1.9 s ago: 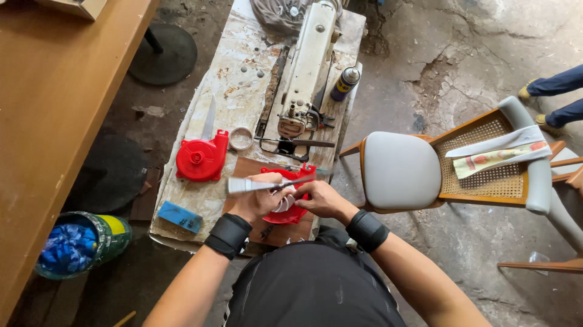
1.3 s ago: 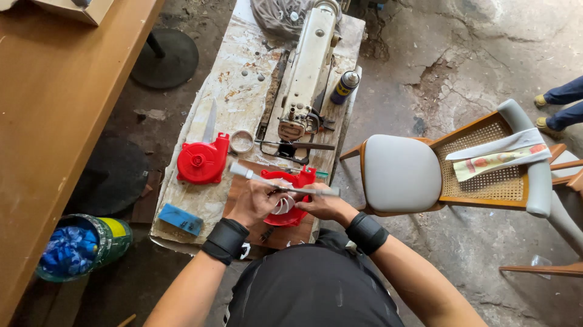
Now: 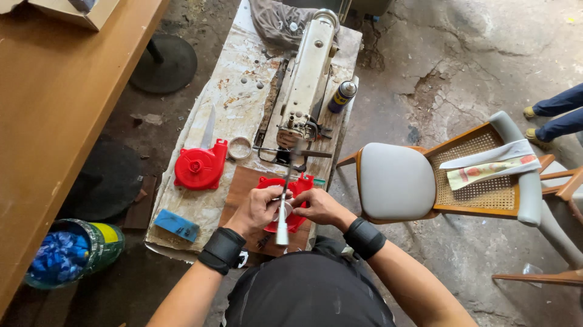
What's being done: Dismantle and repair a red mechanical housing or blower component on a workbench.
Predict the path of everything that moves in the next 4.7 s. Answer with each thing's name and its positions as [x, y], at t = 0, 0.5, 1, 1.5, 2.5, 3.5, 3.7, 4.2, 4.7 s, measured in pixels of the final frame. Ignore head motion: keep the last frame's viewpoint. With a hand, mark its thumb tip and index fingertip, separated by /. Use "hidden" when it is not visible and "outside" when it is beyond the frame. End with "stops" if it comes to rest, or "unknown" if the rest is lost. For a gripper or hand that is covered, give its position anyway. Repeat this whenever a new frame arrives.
Y-shaped metal socket wrench: [284, 193] [294, 204] [289, 193] [265, 206] [277, 187] [277, 193] [276, 193] [288, 200] [294, 190]
left hand: [284, 201]/[289, 194] [286, 208]/[287, 202] [288, 196]/[285, 193] [288, 207]/[287, 201] [282, 195]/[286, 191] [285, 199]/[289, 192] [285, 199]/[289, 194] [293, 217]/[288, 211] [288, 200]/[286, 198]
right hand: [296, 212]/[290, 205] [291, 213]/[294, 207] [296, 210]/[296, 202] [295, 210]/[292, 203] [296, 209]/[294, 202] [297, 207]/[294, 200] [300, 206]/[300, 201] [304, 180]/[297, 166] [288, 191]/[280, 181]

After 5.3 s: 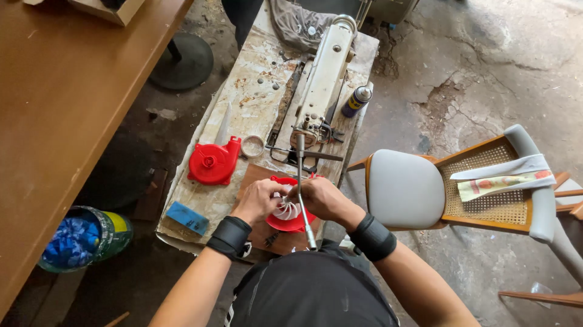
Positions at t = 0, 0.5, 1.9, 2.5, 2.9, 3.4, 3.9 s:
Y-shaped metal socket wrench: [300, 193] [292, 194] [298, 196] [299, 184] [298, 182] [294, 181] [296, 173]
left hand: [281, 199]/[287, 192] [290, 207]/[291, 198] [301, 201]/[298, 197] [302, 193]/[301, 188] [299, 190]/[300, 185] [292, 181]/[293, 179] [291, 180]/[291, 178]
right hand: [295, 198]/[290, 198] [292, 205]/[287, 201] [311, 207]/[303, 199] [312, 208]/[306, 199] [314, 203]/[309, 196] [336, 175]/[325, 170] [324, 185]/[315, 182]

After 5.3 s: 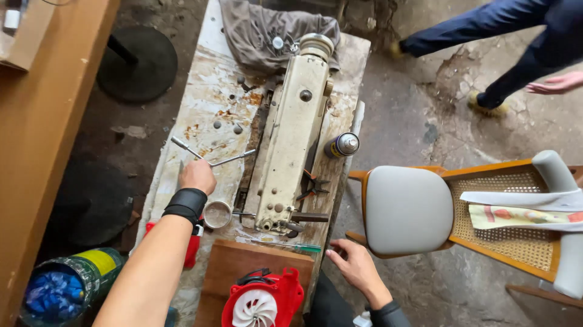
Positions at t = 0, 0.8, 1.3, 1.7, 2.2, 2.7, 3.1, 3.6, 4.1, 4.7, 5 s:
red blower housing with white impeller: [261, 305] [261, 305] [266, 308] [265, 310] [270, 323] [270, 324] [273, 318] [273, 316] [269, 315] [265, 312] [264, 311]
green-handled screwdriver: [296, 246] [296, 246] [296, 246] [296, 246] [296, 246] [296, 246] [296, 246] [294, 243] [327, 268] outside outside
left hand: [207, 173]/[207, 172] [219, 243]/[213, 234] outside/[252, 289] outside/[247, 296] outside/[258, 301] outside/[263, 308] outside/[262, 309] outside outside/[256, 320] [248, 326]/[249, 321] [247, 325]/[245, 318]
right hand: [328, 251]/[332, 242] [304, 246]/[309, 242] [306, 259]/[308, 253] [298, 294]/[301, 283] [298, 300]/[302, 287] [307, 242]/[311, 233] [304, 230]/[309, 223] [310, 245]/[310, 237] [340, 272]/[344, 261] outside/[341, 326] outside

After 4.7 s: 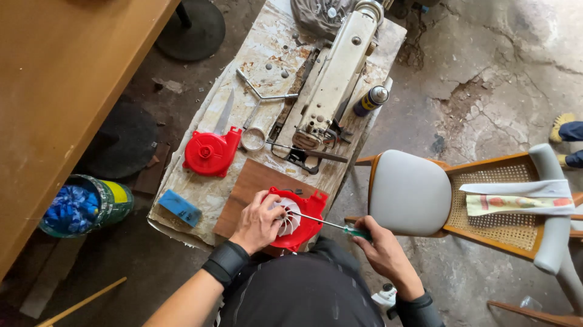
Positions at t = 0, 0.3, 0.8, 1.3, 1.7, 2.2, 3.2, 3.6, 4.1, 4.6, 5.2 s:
green-handled screwdriver: [338, 226] [330, 232] [348, 204] [328, 182] [328, 182] [328, 182] hidden hidden hidden hidden hidden
black and orange pliers: [341, 134] [341, 134] [341, 134] [341, 134] [341, 136] [342, 138] [295, 220] [281, 220] [279, 221] [277, 221] [271, 226]
left hand: [278, 220]/[281, 215] [279, 218]/[278, 212] [274, 220]/[274, 208] [261, 228]/[259, 217] [263, 225]/[257, 214] [261, 222]/[255, 211] [281, 236]/[283, 201] stops
right hand: [354, 236]/[359, 226] [347, 241]/[351, 230] [357, 212]/[363, 208] [337, 177]/[342, 169] [328, 145]/[327, 123] [340, 144]/[340, 127] [307, 197]/[300, 195] [290, 211]/[285, 199] [288, 217]/[282, 203] [286, 220]/[277, 208] [278, 229]/[275, 211]

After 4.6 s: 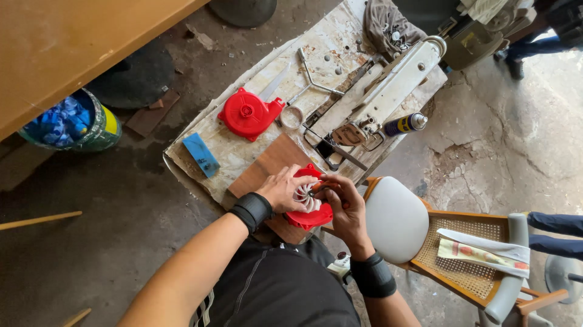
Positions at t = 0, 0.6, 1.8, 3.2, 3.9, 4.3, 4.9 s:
black and orange pliers: [324, 188] [322, 190] [314, 182] [325, 184] [326, 196] [327, 195] [329, 192]
left hand: [304, 211]/[316, 179] [305, 211]/[316, 181] [305, 210]/[319, 174] [293, 209]/[310, 170] [304, 210]/[316, 165] [302, 211]/[310, 165] [308, 196]/[314, 171]
right hand: [328, 191]/[325, 177] [326, 194]/[325, 179] [316, 194]/[314, 193] [326, 204]/[339, 177] [330, 214]/[334, 181] [332, 212]/[334, 180] [336, 209]/[335, 174]

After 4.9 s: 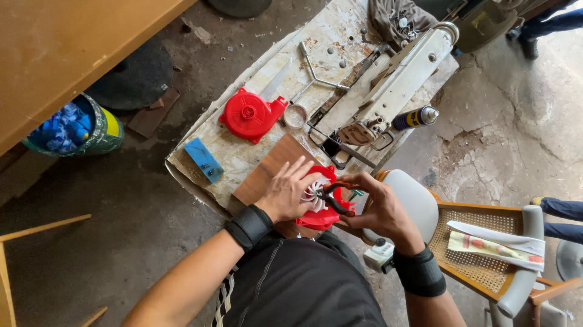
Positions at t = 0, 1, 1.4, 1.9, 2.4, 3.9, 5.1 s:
black and orange pliers: [336, 197] [340, 184] [337, 186] [339, 186] [338, 183] [330, 188] [338, 189]
left hand: [315, 201]/[320, 175] [334, 207]/[325, 195] [327, 190]/[323, 180] [331, 187]/[323, 180] [331, 188]/[337, 176] [319, 192]/[318, 182] [332, 201]/[328, 190]
right hand: [344, 216]/[341, 180] [347, 209]/[349, 172] [348, 201]/[339, 168] [354, 186]/[366, 171] [350, 188]/[354, 176] [350, 195]/[352, 183] [330, 199]/[351, 179]

